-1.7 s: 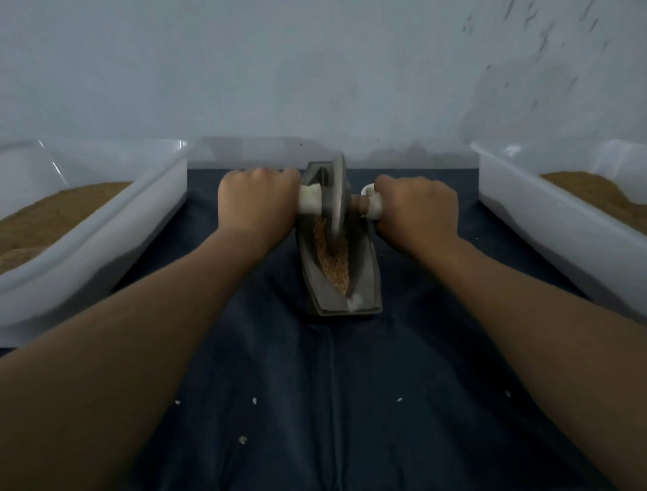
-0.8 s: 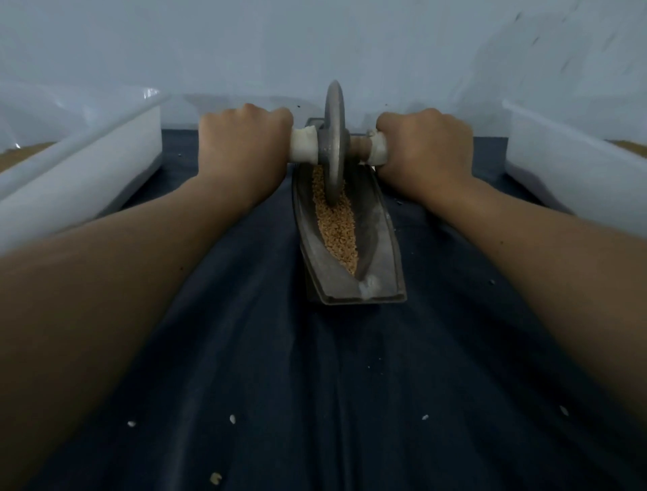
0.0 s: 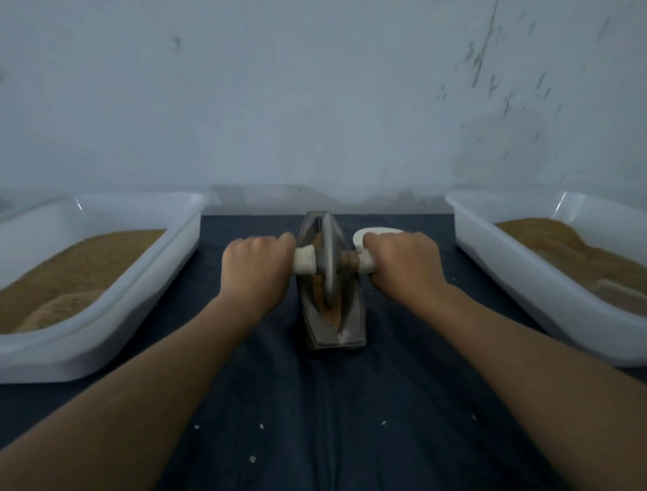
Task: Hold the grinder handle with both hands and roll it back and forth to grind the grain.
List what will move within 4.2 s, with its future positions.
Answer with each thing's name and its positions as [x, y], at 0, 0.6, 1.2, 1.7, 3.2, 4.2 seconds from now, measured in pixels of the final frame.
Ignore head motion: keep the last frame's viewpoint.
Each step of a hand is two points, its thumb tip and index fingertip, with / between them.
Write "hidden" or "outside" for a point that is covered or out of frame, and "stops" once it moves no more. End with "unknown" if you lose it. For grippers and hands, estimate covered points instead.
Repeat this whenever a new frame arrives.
metal grinding wheel with wooden handle: [330, 260] [336, 269] [332, 254] [327, 237] [325, 232] [330, 248]
left hand: [265, 272]/[274, 264] [277, 271]/[276, 265] [276, 259]/[278, 253] [279, 240]/[280, 238] [279, 241]/[280, 232] [286, 244]/[284, 243]
right hand: [377, 264]/[377, 258] [390, 269]/[393, 260] [373, 259]/[378, 258] [359, 241]/[368, 238] [374, 229]/[372, 228] [372, 254]/[375, 249]

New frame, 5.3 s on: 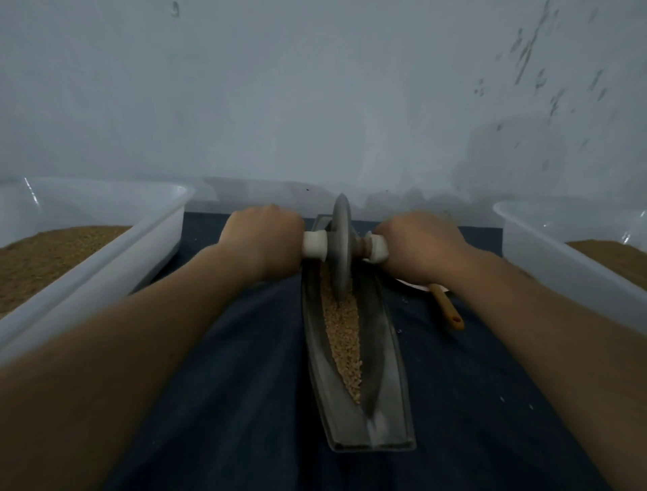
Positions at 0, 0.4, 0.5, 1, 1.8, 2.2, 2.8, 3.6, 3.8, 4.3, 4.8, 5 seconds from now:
metal grinding wheel with wooden handle: [342, 246] [352, 294] [350, 302] [338, 249] [342, 238] [355, 302] [347, 254] [333, 251] [346, 287] [343, 241] [358, 289] [347, 238]
left hand: [295, 253]/[291, 246] [288, 295]/[286, 282] [274, 323]/[272, 310] [292, 252]/[285, 242] [289, 241]/[285, 233] [275, 307]/[273, 296] [294, 248]/[294, 243] [291, 257]/[288, 252] [282, 293]/[279, 285] [299, 241]/[295, 232] [286, 283]/[275, 275] [296, 238]/[289, 231]
right hand: [374, 261]/[389, 261] [408, 303]/[414, 290] [419, 315]/[425, 297] [382, 248]/[386, 243] [383, 246]/[388, 243] [419, 317]/[426, 301] [384, 253]/[396, 254] [386, 246]/[387, 236] [408, 294]/[411, 281] [374, 242]/[389, 247] [414, 311]/[433, 302] [382, 254]/[392, 254]

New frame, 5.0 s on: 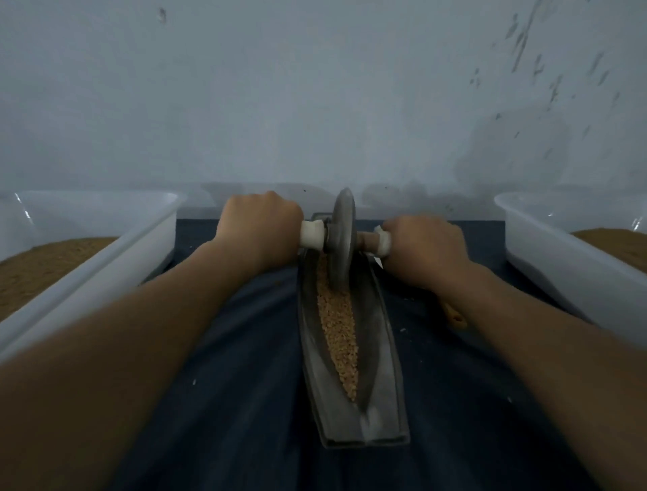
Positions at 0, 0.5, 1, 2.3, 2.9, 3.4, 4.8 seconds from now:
metal grinding wheel with wooden handle: [343, 239] [354, 298] [342, 258] [335, 234] [341, 266] [353, 289] [342, 271]
left hand: [290, 241]/[282, 234] [274, 296]/[265, 285] [284, 257]/[281, 250] [291, 245]/[282, 236] [283, 266]/[277, 260] [280, 285]/[275, 276] [283, 266]/[278, 264]
right hand: [380, 253]/[390, 253] [415, 316]/[434, 301] [391, 267]/[396, 266] [384, 238]/[385, 235] [393, 272]/[405, 269] [413, 300]/[429, 292] [396, 279]/[404, 273]

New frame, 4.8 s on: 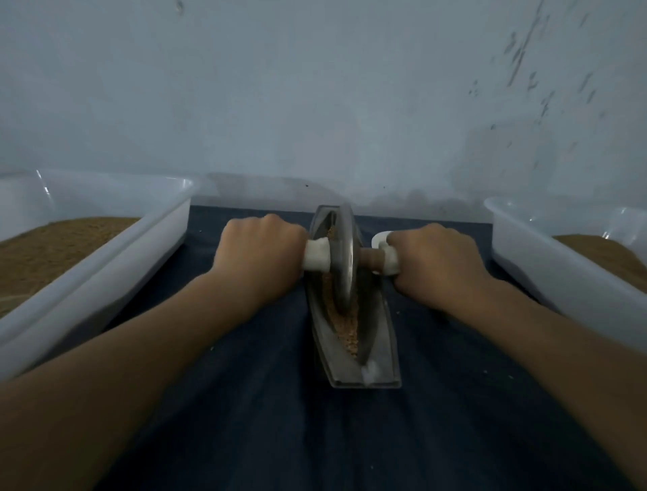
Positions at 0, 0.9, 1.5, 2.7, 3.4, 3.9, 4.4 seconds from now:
metal grinding wheel with wooden handle: [346, 257] [347, 260] [356, 284] [350, 283] [348, 283] [348, 279] [353, 280]
left hand: [292, 250]/[288, 247] [292, 249]/[291, 245] [279, 279]/[280, 272] [274, 288]/[273, 286] [271, 290]/[271, 287] [268, 294]/[270, 292] [264, 287]/[271, 286]
right hand: [393, 268]/[401, 261] [399, 270]/[399, 264] [422, 286]/[426, 283] [434, 299]/[429, 286] [424, 297]/[424, 284] [424, 290]/[421, 279] [422, 294]/[426, 287]

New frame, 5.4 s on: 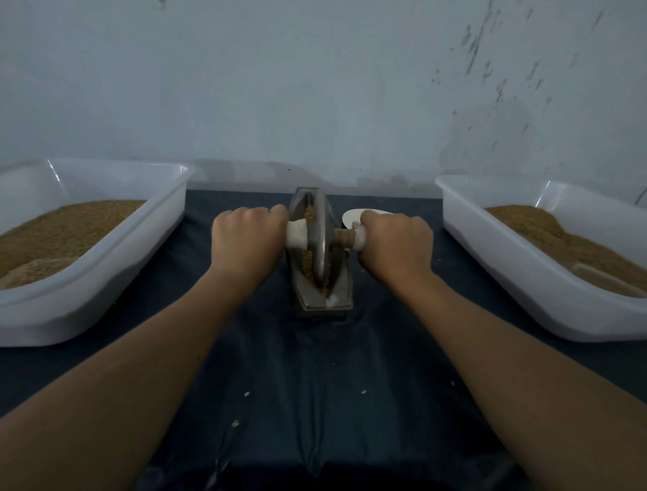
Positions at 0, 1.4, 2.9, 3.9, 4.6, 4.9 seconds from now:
metal grinding wheel with wooden handle: [321, 236] [315, 227] [316, 219] [320, 208] [314, 194] [315, 204]
left hand: [254, 239]/[264, 238] [250, 233]/[260, 233] [259, 215]/[267, 217] [270, 203]/[273, 199] [263, 191]/[270, 190] [266, 206]/[271, 202]
right hand: [374, 245]/[373, 241] [357, 225]/[364, 225] [357, 223]/[362, 222] [354, 212]/[361, 211] [363, 202]/[360, 196] [355, 208]/[359, 206]

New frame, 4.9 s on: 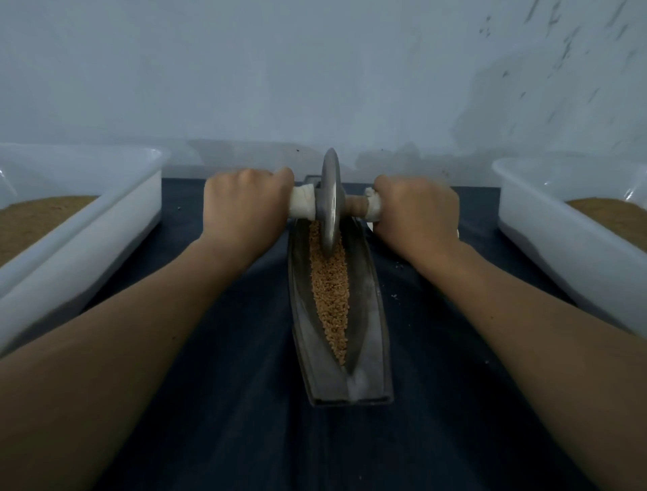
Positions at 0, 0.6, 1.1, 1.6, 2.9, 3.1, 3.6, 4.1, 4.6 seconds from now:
metal grinding wheel with wooden handle: [330, 202] [334, 260] [331, 265] [328, 205] [330, 203] [328, 202] [340, 258] [329, 211] [340, 247]
left hand: [264, 206]/[268, 202] [248, 288]/[253, 268] [249, 285]/[247, 274] [274, 208]/[268, 201] [277, 202]/[272, 200] [272, 203]/[269, 200] [269, 255]/[269, 245] [274, 208]/[273, 206] [267, 239]/[262, 235]
right hand: [383, 206]/[389, 203] [417, 271]/[411, 256] [419, 273]/[423, 261] [387, 209]/[395, 206] [384, 206]/[392, 206] [391, 207]/[390, 201] [410, 272]/[409, 255] [376, 216]/[384, 212] [400, 251]/[416, 250]

